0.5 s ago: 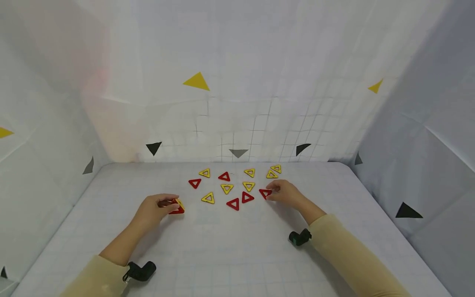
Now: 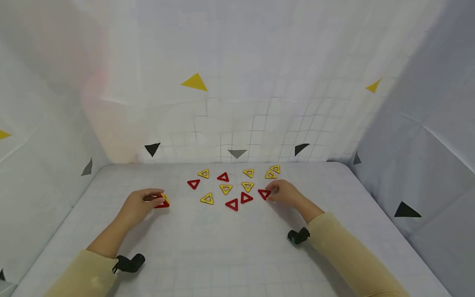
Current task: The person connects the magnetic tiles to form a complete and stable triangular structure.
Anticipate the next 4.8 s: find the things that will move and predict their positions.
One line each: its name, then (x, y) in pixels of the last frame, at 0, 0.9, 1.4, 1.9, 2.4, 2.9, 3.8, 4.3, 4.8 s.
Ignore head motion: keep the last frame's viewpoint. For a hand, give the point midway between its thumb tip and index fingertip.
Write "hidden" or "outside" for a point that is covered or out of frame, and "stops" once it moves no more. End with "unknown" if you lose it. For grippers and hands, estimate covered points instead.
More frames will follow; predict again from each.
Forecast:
red triangular tile: (264, 194) (264, 194) (265, 196) (266, 200) (267, 204) (266, 207) (266, 211) (266, 212) hidden
left hand: (169, 195) (162, 193) (162, 194) (161, 187) (182, 184) (198, 183) (203, 184) stops
right hand: (271, 195) (268, 195) (269, 199) (270, 202) (270, 206) (270, 209) (271, 213) (271, 213) unknown

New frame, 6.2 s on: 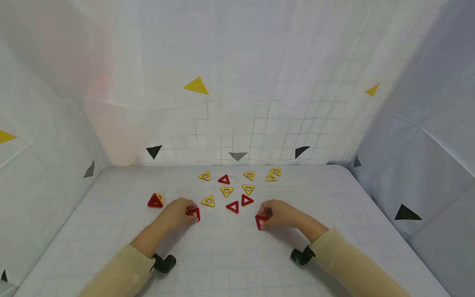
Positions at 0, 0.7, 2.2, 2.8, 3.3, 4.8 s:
red triangular tile: (260, 221) (258, 221) (246, 228) stops
red triangular tile: (194, 214) (210, 226) (233, 230) stops
left hand: (202, 215) (217, 228) (239, 232) (239, 233) (240, 232) (217, 201)
right hand: (265, 223) (261, 225) (250, 230) stops

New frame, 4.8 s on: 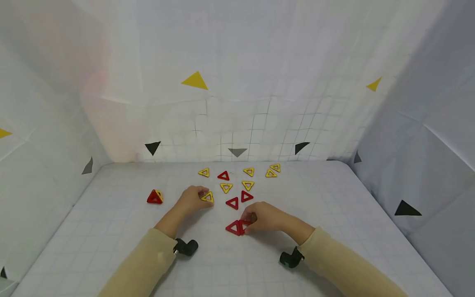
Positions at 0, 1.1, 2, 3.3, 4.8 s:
yellow triangular tile: (208, 197) (209, 198) (207, 208) (220, 229) (226, 227)
left hand: (216, 198) (218, 199) (213, 209) (225, 230) (230, 229)

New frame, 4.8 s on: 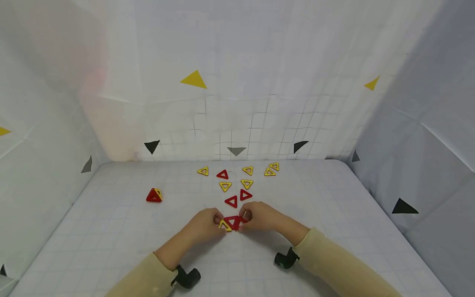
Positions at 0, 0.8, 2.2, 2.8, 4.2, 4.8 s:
yellow triangular tile: (225, 225) (224, 222) (229, 221) (232, 220) stops
left hand: (229, 227) (229, 223) (235, 218) stops
right hand: (245, 224) (244, 224) (240, 221) (238, 221) (252, 199) (248, 195)

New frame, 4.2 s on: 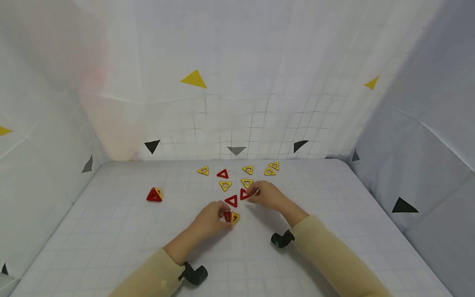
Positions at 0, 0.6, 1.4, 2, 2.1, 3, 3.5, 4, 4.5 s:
red triangular tile: (245, 194) (244, 194) (244, 198) (246, 206) (246, 207) (243, 217) (239, 221) stops
right hand: (252, 198) (248, 194) (249, 198) (250, 207) (251, 208) (249, 218) (246, 221) stops

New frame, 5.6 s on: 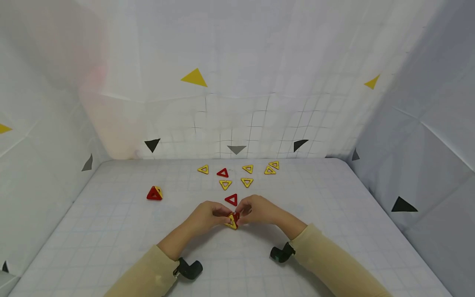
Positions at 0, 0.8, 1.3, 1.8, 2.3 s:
yellow triangular tile: (232, 222) (232, 222) (233, 222) (233, 222) (222, 215)
left hand: (236, 218) (235, 218) (238, 218) (239, 218) (229, 211)
right hand: (242, 219) (240, 220) (245, 216) (250, 210) (254, 200)

